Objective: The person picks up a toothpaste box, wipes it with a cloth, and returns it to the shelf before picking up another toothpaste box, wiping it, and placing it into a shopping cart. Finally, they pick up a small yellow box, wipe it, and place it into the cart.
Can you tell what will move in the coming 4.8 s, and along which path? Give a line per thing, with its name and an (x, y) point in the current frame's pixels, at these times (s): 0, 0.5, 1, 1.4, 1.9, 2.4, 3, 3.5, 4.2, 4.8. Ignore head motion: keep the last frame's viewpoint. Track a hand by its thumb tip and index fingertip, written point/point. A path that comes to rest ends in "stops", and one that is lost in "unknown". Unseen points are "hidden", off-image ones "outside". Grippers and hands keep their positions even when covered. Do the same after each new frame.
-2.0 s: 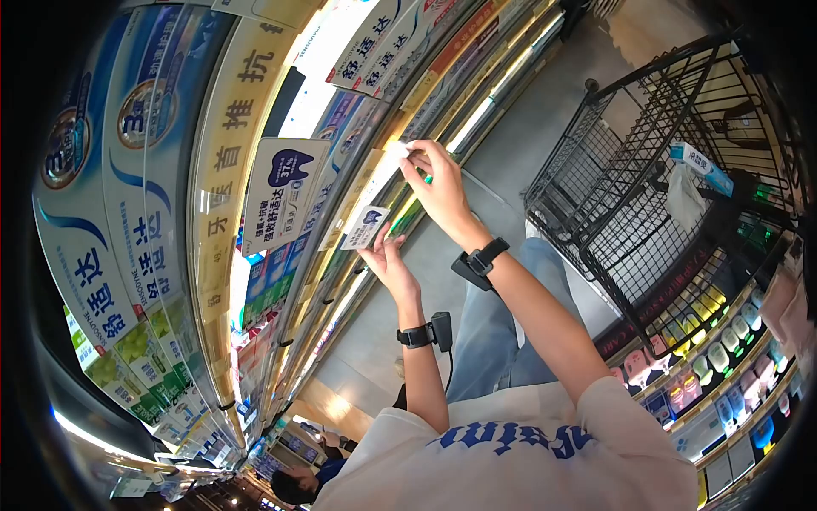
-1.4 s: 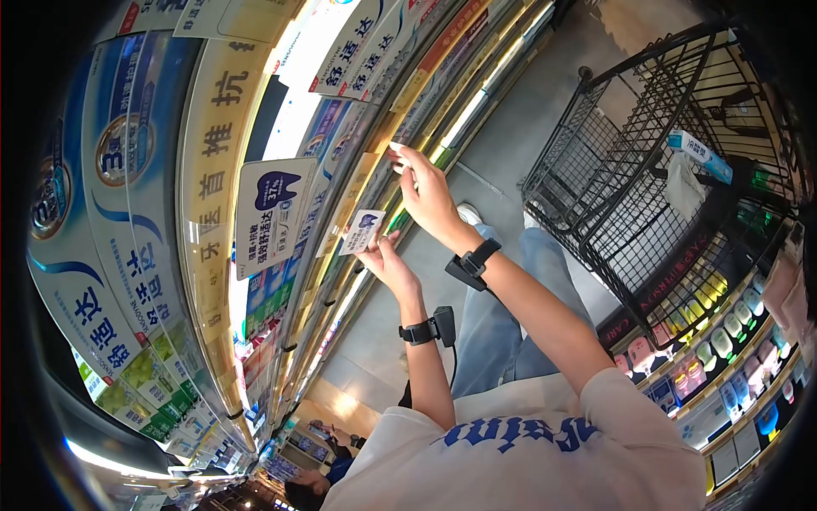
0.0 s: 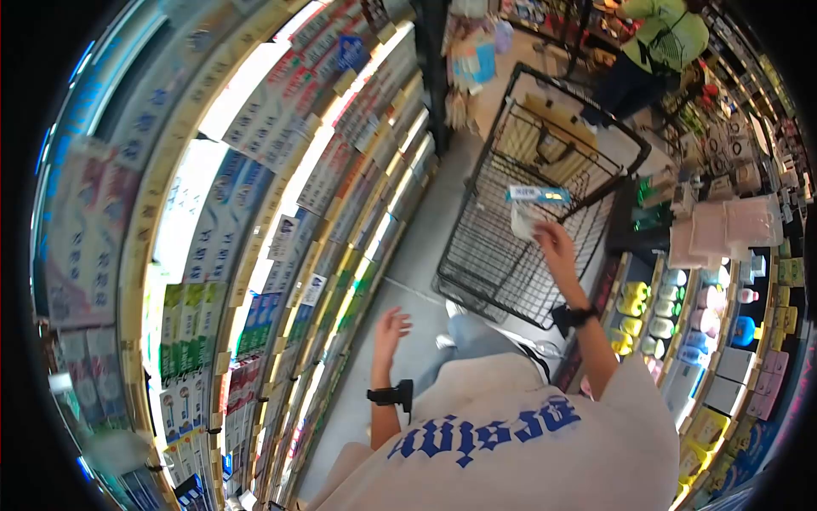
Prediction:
teal and white toothpaste box: (539, 195) (539, 195) (539, 195) (537, 195) (519, 193) (538, 245) (579, 322) (573, 339) (571, 338) (567, 323)
white cloth: (525, 221) (525, 221) (525, 221) (526, 228) (527, 187) (521, 255) (551, 290) (575, 307) (564, 293) (560, 279)
left hand: (399, 316)/(400, 307) (474, 324)/(473, 309) (583, 317)/(568, 307) (573, 327)/(554, 324) (575, 308)/(558, 302) (571, 309)/(552, 309) (593, 337)/(563, 331) (586, 351)/(547, 355) (588, 342)/(549, 342) (595, 332)/(568, 331)
right hand: (541, 235)/(536, 228) (576, 288)/(570, 284) (547, 230)/(535, 220) (541, 230)/(536, 223) (541, 206)/(538, 187) (560, 251)/(545, 239) (589, 309)/(567, 311) (613, 346)/(577, 333) (613, 322)/(584, 315) (601, 296)/(568, 303)

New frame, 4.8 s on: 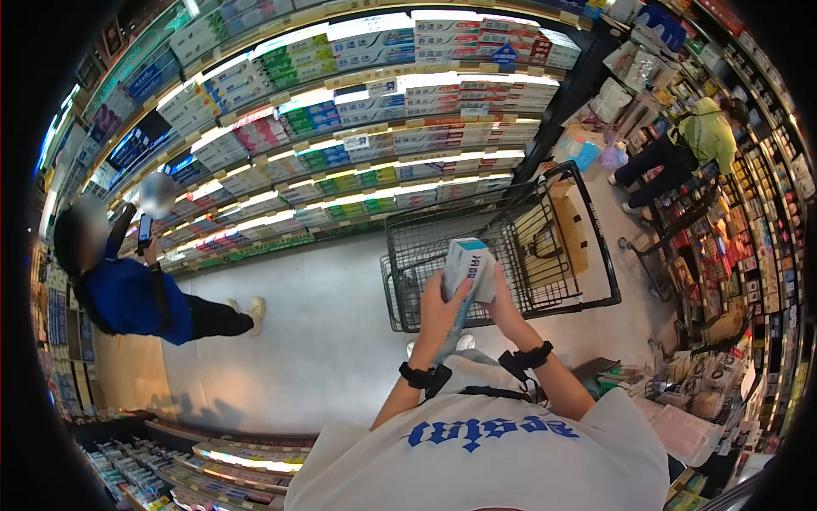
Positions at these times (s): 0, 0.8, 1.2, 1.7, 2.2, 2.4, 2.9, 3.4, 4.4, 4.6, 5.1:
teal and white toothpaste box: (460, 291) (439, 318) (421, 375) (394, 422) (322, 451) (308, 453) (263, 439) (231, 397) (153, 433) (138, 431) (95, 396)
white cloth: (485, 277) (473, 255) (483, 272) (474, 292) (474, 292) (474, 292) (474, 292) (474, 292) hidden hidden hidden
left hand: (471, 285)/(454, 274) (444, 304)/(408, 287) (395, 369)/(388, 367) (384, 402)/(373, 410) (316, 435)/(310, 437) (304, 436)/(298, 438) (260, 423)/(258, 426) (233, 384)/(229, 380) (150, 423)/(154, 428) (135, 428)/(141, 432) (102, 412)/(104, 410)
right hand: (498, 265)/(473, 264) (512, 242)/(486, 244) (496, 265)/(497, 262) (454, 328)/(450, 320) (446, 331)/(458, 322) (446, 323)/(460, 321) (421, 345)/(441, 353) (419, 349)/(434, 337) (157, 420)/(158, 413) (133, 422)/(129, 414) (97, 387)/(95, 381)

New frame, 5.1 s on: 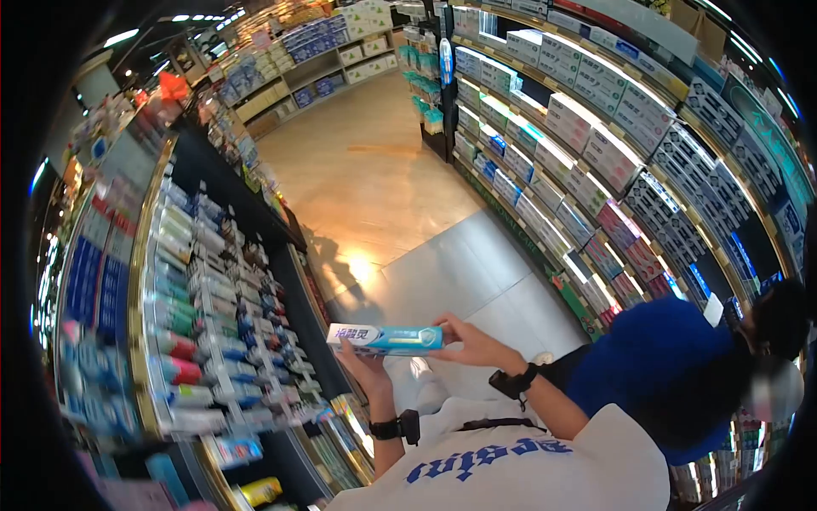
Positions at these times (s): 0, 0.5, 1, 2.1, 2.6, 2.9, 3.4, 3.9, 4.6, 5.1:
teal and white toothpaste box: (386, 339) (438, 150) (449, 99) (477, 103) (509, 122) (518, 122) hidden hidden hidden hidden
left hand: (341, 344)/(343, 332) (407, 149)/(403, 147) (429, 93)/(427, 92) (460, 97)/(464, 97) (491, 113)/(497, 112) (495, 117)/(501, 112) (500, 121)/(505, 116) (502, 120)/(505, 117) (499, 117)/(504, 114) (455, 127)/(458, 133)
right hand: (435, 356)/(435, 330) (473, 149)/(474, 157) (468, 104)/(473, 109) (489, 103)/(497, 112) (519, 134)/(527, 139) (525, 131)/(536, 133) (531, 138)/(540, 142) (530, 139)/(540, 141) (529, 142)/(537, 141) (489, 175)/(493, 179)

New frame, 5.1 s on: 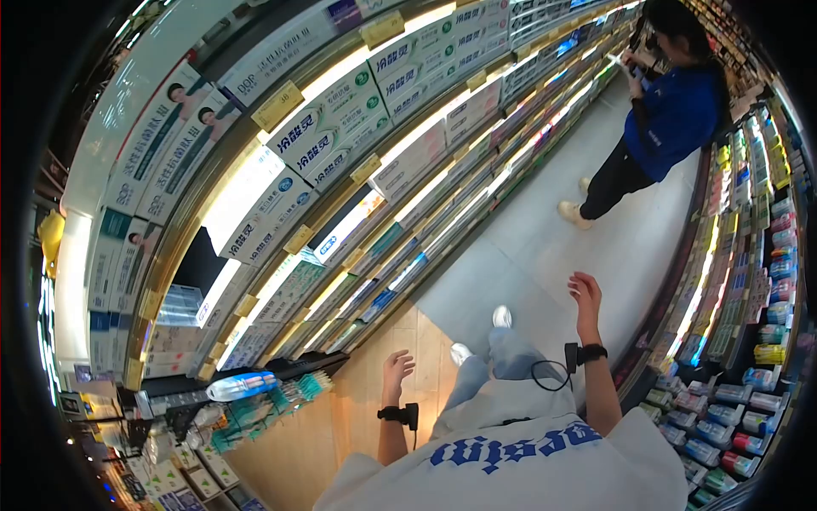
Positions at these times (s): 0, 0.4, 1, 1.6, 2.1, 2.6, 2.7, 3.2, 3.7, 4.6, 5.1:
left hand: (404, 356)/(406, 350) (489, 334)/(490, 331) (692, 259)/(686, 258) (753, 197)/(750, 201) (735, 141)/(732, 144) (715, 106)/(710, 104) (714, 100)/(708, 94) (709, 92)/(699, 88) (707, 70)/(700, 70) (707, 59)/(703, 60) (716, 62)/(712, 64)
right hand: (578, 279)/(573, 274) (673, 295)/(665, 292) (734, 271)/(729, 269) (761, 218)/(759, 217) (758, 154)/(756, 152) (749, 130)/(746, 127) (748, 128)/(745, 123) (736, 95)/(735, 93) (715, 62)/(714, 60) (694, 46)/(688, 37) (694, 48)/(692, 48)

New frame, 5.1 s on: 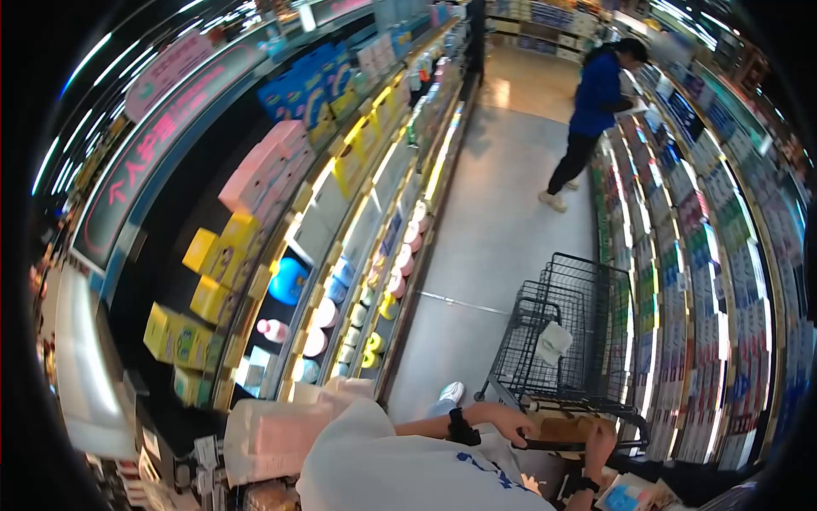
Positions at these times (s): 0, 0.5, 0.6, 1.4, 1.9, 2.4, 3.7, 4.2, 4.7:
white cloth: (553, 342) (553, 342) (553, 342) (553, 342) (553, 342) (553, 342) (553, 342) (553, 342) (481, 256)
black wire shopping cart: (566, 345) (566, 341) (568, 341) (541, 340) (523, 327) (506, 310) (498, 249) (497, 256) (501, 256)
left hand: (524, 447)/(530, 434) (548, 461)/(552, 441) (544, 456)/(545, 441) (512, 455)/(499, 444) (496, 429)/(484, 421) (491, 419)/(482, 410) (476, 317)/(469, 306) (261, 247)/(239, 243) (230, 247)/(200, 244)
right hand: (597, 428)/(598, 428) (611, 431)/(612, 439) (610, 433)/(610, 441) (573, 439)/(576, 446) (556, 409)/(562, 411) (556, 387)/(561, 390) (530, 299)/(540, 309) (530, 302)/(538, 310) (488, 240)/(491, 243)

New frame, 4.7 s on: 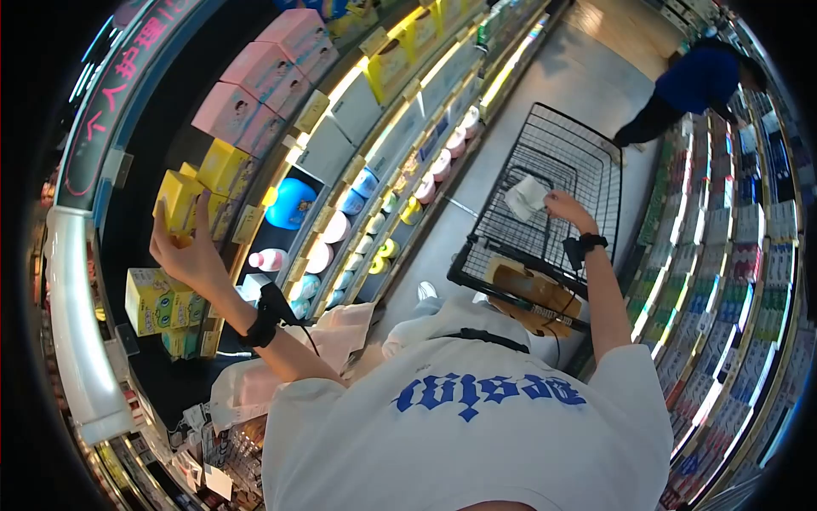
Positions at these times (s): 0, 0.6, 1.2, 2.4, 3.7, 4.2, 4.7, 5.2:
white cloth: (526, 198) (530, 196) (529, 194) (518, 203) (540, 181) (530, 214) (528, 192) (481, 216)
small yellow box: (179, 202) (227, 293) (268, 322) (276, 313) (353, 239) (430, 210) (437, 220) (431, 229)
left hand: (201, 200)/(164, 204) (240, 288)/(191, 307) (277, 318)/(244, 325) (287, 308)/(251, 314) (363, 241)/(329, 225) (440, 216)/(412, 188) (452, 233)/(419, 193) (444, 251)/(419, 192)
right hand: (543, 199)/(544, 201) (523, 214)/(534, 200) (523, 222)/(523, 213) (521, 220)/(520, 214) (553, 192)/(550, 179) (548, 240)/(545, 215) (545, 217)/(536, 198) (484, 234)/(472, 201)

